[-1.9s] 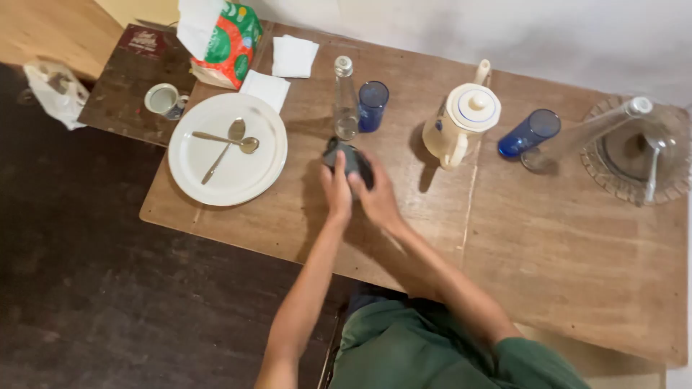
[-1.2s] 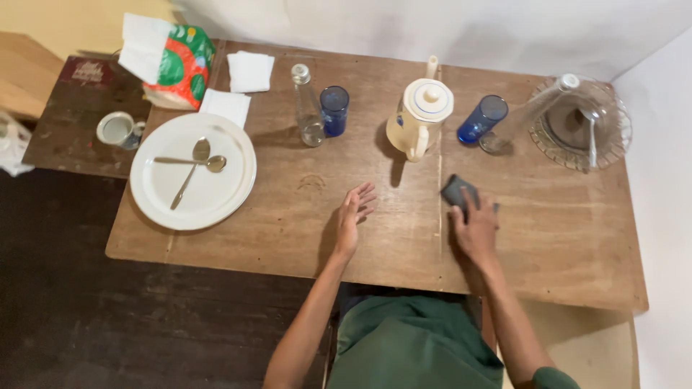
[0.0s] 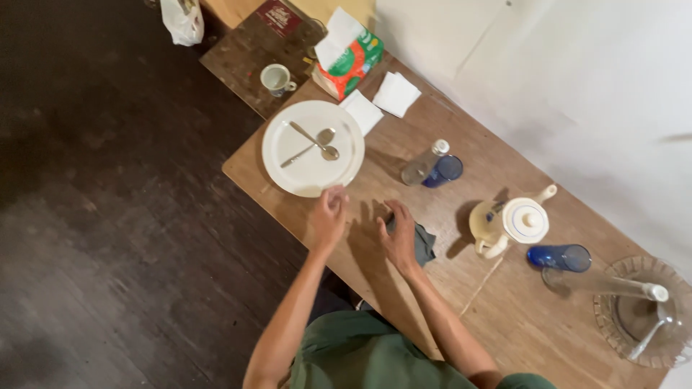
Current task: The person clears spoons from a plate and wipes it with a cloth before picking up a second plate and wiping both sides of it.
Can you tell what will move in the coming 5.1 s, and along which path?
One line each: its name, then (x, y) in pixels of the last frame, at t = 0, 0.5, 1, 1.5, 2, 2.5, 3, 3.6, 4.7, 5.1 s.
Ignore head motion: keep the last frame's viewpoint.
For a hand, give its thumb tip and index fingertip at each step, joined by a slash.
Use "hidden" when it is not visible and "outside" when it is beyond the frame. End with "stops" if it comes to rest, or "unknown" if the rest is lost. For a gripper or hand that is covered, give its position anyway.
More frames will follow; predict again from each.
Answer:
pair of metal spoons: (315, 144) (328, 163) (303, 154) (305, 153) (300, 145) (337, 148) (351, 133) (370, 114) stops
large white plate: (313, 148) (313, 148) (313, 148) (313, 148) (313, 148) (313, 148) (313, 148) (313, 148) (297, 159) (299, 162)
left hand: (347, 197)/(340, 187) (326, 178)/(329, 154) (301, 163)/(298, 157) (299, 160)/(302, 156) (297, 149)/(297, 148) (337, 147)/(340, 144) (347, 135)/(348, 131) (282, 158)/(287, 158) (257, 169)/(248, 162) (257, 167)/(250, 162)
right hand: (379, 220)/(387, 202) (356, 187)/(365, 174) (347, 173)/(359, 161) (338, 160)/(349, 151) (340, 160)/(349, 152) (336, 156)/(338, 154) (348, 148)/(346, 147) (363, 121)/(364, 118) (340, 159)/(347, 152) (344, 162)/(350, 155)

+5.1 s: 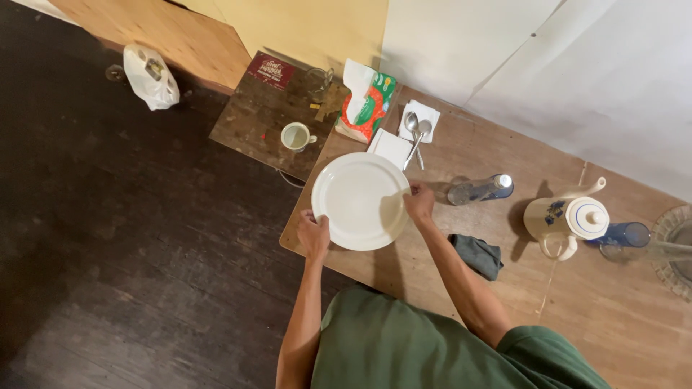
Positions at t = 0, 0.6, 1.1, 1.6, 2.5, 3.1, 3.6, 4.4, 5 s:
dark gray cloth: (477, 256) (477, 256) (475, 244) (370, 223) (477, 261) (416, 301) (482, 249) (544, 321) (508, 260)
large white plate: (361, 201) (372, 205) (377, 205) (380, 206) (441, 235) (445, 266) (485, 276) (556, 281) (522, 282)
left hand: (324, 217)/(313, 212) (319, 221)/(321, 211) (322, 222)/(325, 210) (324, 224)/(330, 212) (372, 243)/(379, 228) (380, 294)/(380, 270) (413, 286)/(420, 271) (482, 273)/(487, 264) (446, 283)/(453, 270)
right hand: (404, 192)/(407, 182) (429, 202)/(428, 194) (469, 242)/(477, 226) (365, 243)/(374, 201) (471, 264)/(482, 230) (415, 318)/(392, 287) (473, 254)/(472, 218) (532, 330)/(543, 289) (489, 264)/(503, 224)

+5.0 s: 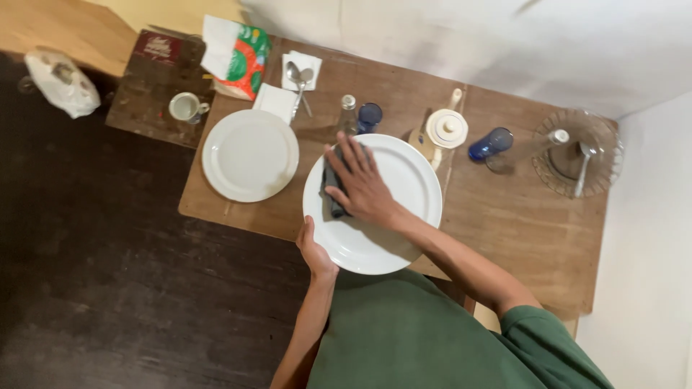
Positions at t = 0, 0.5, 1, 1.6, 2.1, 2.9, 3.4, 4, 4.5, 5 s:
dark gray cloth: (341, 182) (463, 201) (405, 220) (394, 172) (487, 223) (384, 211) (455, 194) (516, 260) (508, 268) (460, 248)
large white plate: (372, 203) (426, 193) (435, 193) (403, 204) (456, 188) (422, 206) (437, 225) (476, 235) (465, 234) (444, 220)
left hand: (307, 219)/(318, 206) (360, 189)/(374, 181) (368, 191)/(380, 181) (334, 205)/(349, 197) (391, 178)/(406, 170) (356, 210)/(366, 195) (375, 234)/(385, 220) (422, 238)/(432, 226) (409, 231)/(420, 221) (389, 212)/(396, 201)
right hand: (327, 189)/(329, 148) (445, 201)/(479, 164) (397, 227)/(402, 188) (385, 175)/(393, 134) (477, 216)/(511, 187) (377, 216)/(372, 177) (446, 193)/(453, 159) (503, 256)/(524, 227) (511, 261)/(544, 234) (507, 225)/(479, 213)

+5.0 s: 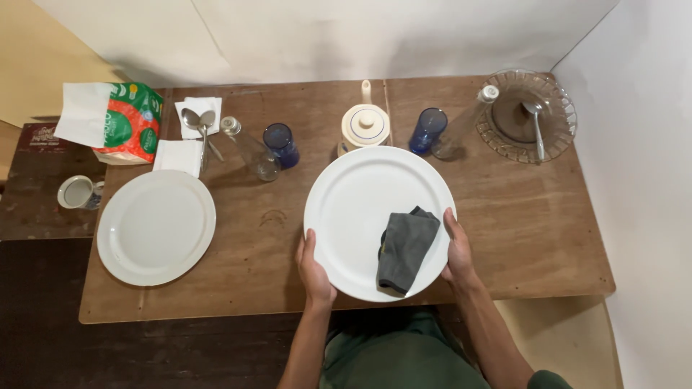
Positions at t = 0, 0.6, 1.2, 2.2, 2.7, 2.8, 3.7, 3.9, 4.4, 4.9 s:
dark gray cloth: (405, 251) (422, 238) (440, 192) (447, 217) (382, 177) (364, 193) (450, 206) (395, 186) (380, 252) (458, 227)
large white plate: (379, 224) (392, 212) (380, 217) (386, 207) (404, 212) (408, 213) (398, 233) (394, 235) (402, 221) (390, 228)
left hand: (308, 231)/(320, 218) (431, 269)/(422, 217) (447, 214)/(444, 167) (446, 238)/(463, 199) (394, 192)/(385, 150) (376, 211)/(365, 169) (455, 224)/(459, 180) (405, 195)/(396, 157) (393, 275)/(387, 233) (456, 247)/(473, 209)
right hand: (450, 210)/(421, 206) (467, 216)/(437, 204) (459, 210)/(429, 201) (469, 208)/(438, 189) (481, 216)/(452, 198) (480, 218)/(451, 199) (473, 232)/(444, 211) (468, 231)/(437, 216) (476, 225)/(445, 208) (482, 229)/(446, 207)

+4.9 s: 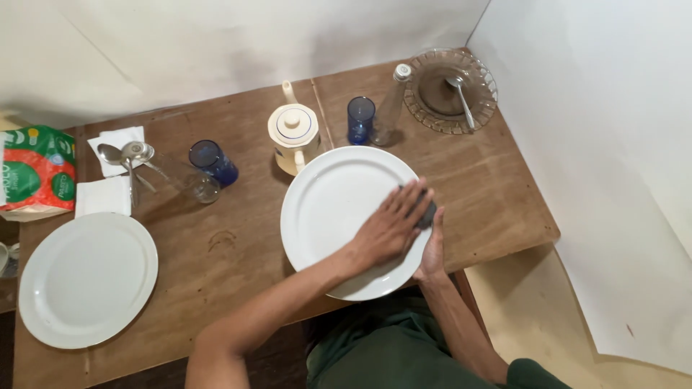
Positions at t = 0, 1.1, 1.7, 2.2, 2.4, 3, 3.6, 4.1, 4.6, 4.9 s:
dark gray cloth: (418, 212) (411, 247) (341, 171) (336, 258) (391, 255) (357, 167) (283, 238) (355, 215) (355, 223) (356, 225)
left hand: (420, 232)/(429, 192) (414, 265)/(417, 223) (354, 184)/(336, 143) (350, 276)/(330, 235) (396, 277)/(390, 231) (371, 180)/(356, 139) (289, 220)/(259, 207) (347, 225)/(323, 186) (351, 245)/(333, 224) (349, 243)/(332, 225)
right hand: (443, 211)/(408, 195) (434, 204)/(398, 206) (422, 209)/(392, 201) (419, 202)/(390, 192) (426, 203)/(394, 195) (420, 207)/(390, 198) (421, 203)/(394, 190) (423, 205)/(394, 196) stops

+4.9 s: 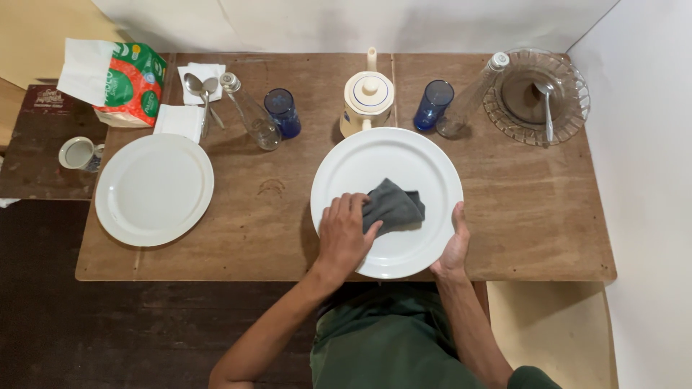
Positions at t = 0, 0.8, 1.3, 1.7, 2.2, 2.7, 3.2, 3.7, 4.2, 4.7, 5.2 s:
dark gray cloth: (389, 209) (387, 208) (391, 188) (374, 171) (383, 209) (419, 211) (327, 152) (311, 201) (419, 210) (373, 139) (318, 204)
large white plate: (386, 202) (391, 201) (390, 200) (390, 201) (390, 203) (385, 207) (364, 211) (383, 201) (387, 190) (375, 201) (382, 194)
left hand: (379, 225)/(366, 204) (381, 227)/(370, 198) (393, 197)/(382, 190) (366, 135)/(369, 123) (414, 251)/(414, 227) (442, 250)/(451, 198) (359, 174)/(347, 126) (339, 228)/(333, 185) (432, 247)/(453, 208) (403, 175)/(408, 127) (346, 234)/(343, 191)
right hand: (462, 202)/(433, 188) (467, 204)/(439, 189) (466, 203)/(437, 188) (466, 204)/(439, 188) (466, 205)/(437, 192) (465, 205)/(433, 191) (432, 204)/(411, 191) (446, 203)/(424, 185) (468, 203)/(439, 191) (453, 200)/(424, 184) (454, 197)/(425, 178)

